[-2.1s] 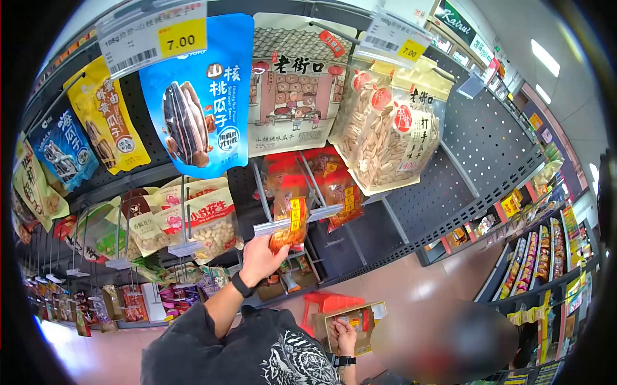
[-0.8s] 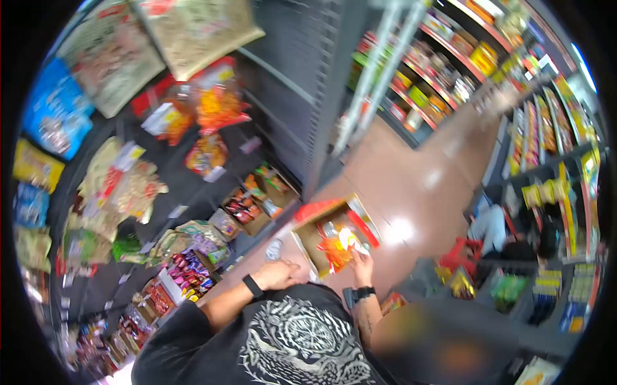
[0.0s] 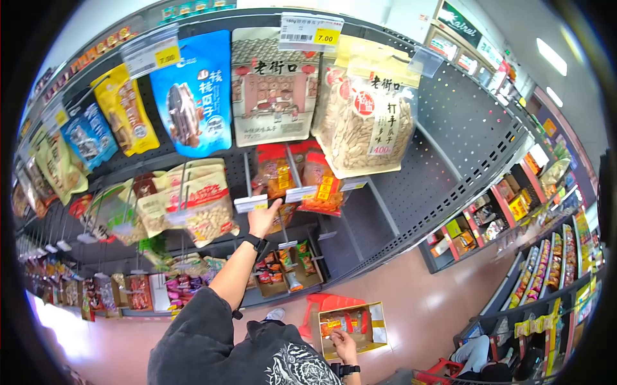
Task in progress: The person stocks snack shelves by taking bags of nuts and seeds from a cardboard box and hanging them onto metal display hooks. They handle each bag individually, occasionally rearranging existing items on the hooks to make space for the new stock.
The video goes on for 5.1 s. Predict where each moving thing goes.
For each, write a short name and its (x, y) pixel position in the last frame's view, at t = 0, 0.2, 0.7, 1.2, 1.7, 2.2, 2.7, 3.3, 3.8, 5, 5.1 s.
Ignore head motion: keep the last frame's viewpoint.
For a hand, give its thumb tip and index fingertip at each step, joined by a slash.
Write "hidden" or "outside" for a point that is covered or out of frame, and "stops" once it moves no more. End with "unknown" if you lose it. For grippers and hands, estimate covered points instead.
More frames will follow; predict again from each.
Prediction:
clear snack bag with red top and yellow label: (275, 176) (274, 180) (271, 206) (284, 230) (287, 214) (354, 324) (349, 323) stops
clear snack bag with red top and yellow label: hidden hidden (278, 162) (278, 162) (278, 162) (278, 162) (278, 162) (277, 182) (297, 222) (366, 332) (370, 343)
left hand: (279, 202)/(264, 188) (281, 199)/(272, 189) (268, 230)/(263, 219) (279, 252)/(277, 246) (298, 255)/(297, 248) (349, 350)/(349, 336) (272, 200)/(262, 201) (267, 191)/(262, 184) (277, 227)/(276, 216) (348, 330)/(351, 323) (355, 343)/(358, 336)
right hand: (332, 336)/(333, 331) (327, 336)/(329, 331) (319, 320)/(321, 316) (326, 328)/(326, 323) (345, 346)/(344, 340) (353, 353)/(357, 340) (348, 348)/(350, 343) (334, 335)/(335, 330) (338, 337)/(338, 333) (356, 362)/(356, 349) (353, 362)/(354, 350)

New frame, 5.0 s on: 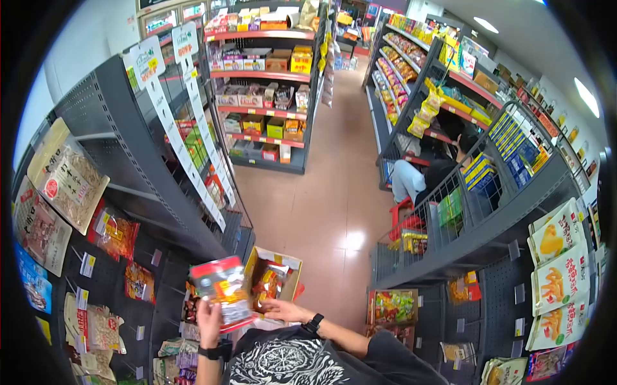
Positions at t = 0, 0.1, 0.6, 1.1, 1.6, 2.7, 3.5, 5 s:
clear snack bag with red top and yellow label: (269, 281) (269, 281) (269, 281) (269, 281) (269, 281) (269, 281) (267, 285) (223, 294)
clear snack bag with red top and yellow label: (226, 293) (243, 296) (229, 294) (130, 280) (104, 283) (94, 255) stops
left hand: (217, 305)/(214, 298) (234, 307)/(232, 300) (222, 312)/(217, 302) (138, 288)/(137, 280) (112, 290)/(108, 284) (98, 266)/(96, 263) (260, 297)/(258, 293) (200, 308)/(187, 290)
right hand: (265, 315)/(259, 305) (262, 318)/(255, 307) (245, 311)/(243, 300) (210, 312)/(209, 305) (206, 316)/(206, 310) (212, 318)/(213, 313) (311, 315)/(312, 312) (214, 309)/(211, 302)

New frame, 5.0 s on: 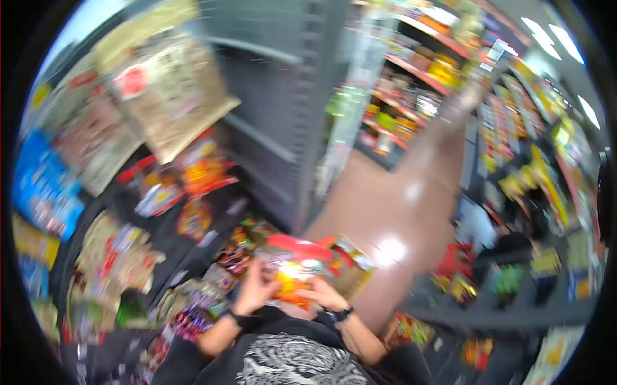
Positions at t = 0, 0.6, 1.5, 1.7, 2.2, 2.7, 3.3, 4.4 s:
clear snack bag with red top and yellow label: hidden hidden hidden hidden hidden hidden (323, 271) (340, 280)
clear snack bag with red top and yellow label: (293, 270) (214, 246) (171, 214) (172, 212) (172, 210) (161, 188) (157, 184) (157, 184)
left hand: (280, 289)/(270, 262) (191, 231)/(198, 231) (144, 206)/(146, 198) (143, 206)/(147, 197) (142, 205)/(142, 196) (136, 183)/(127, 179) (326, 286)/(325, 281) (339, 296)/(342, 277)
right hand: (297, 295)/(292, 285) (261, 286)/(261, 274) (269, 291)/(269, 282) (269, 293)/(269, 284) unknown

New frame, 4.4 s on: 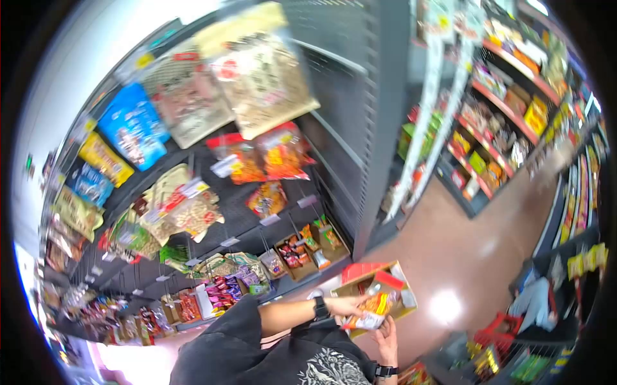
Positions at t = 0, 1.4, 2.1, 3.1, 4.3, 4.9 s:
clear snack bag with red top and yellow label: (374, 303) (246, 183) (245, 179) (239, 160) stops
clear snack bag with red top and yellow label: (387, 294) (387, 294) (387, 294) (372, 295) (338, 267) (288, 185)
left hand: (362, 316)/(376, 300) (228, 171)/(231, 168) (225, 162)/(229, 160) (369, 303)/(371, 289) (298, 290)/(303, 276) (234, 179)/(235, 174)
right hand: (373, 332)/(384, 318) (325, 299)/(332, 294) (329, 303)/(335, 297) (366, 359)/(371, 355) (316, 303)/(332, 276) (314, 312)/(325, 301)

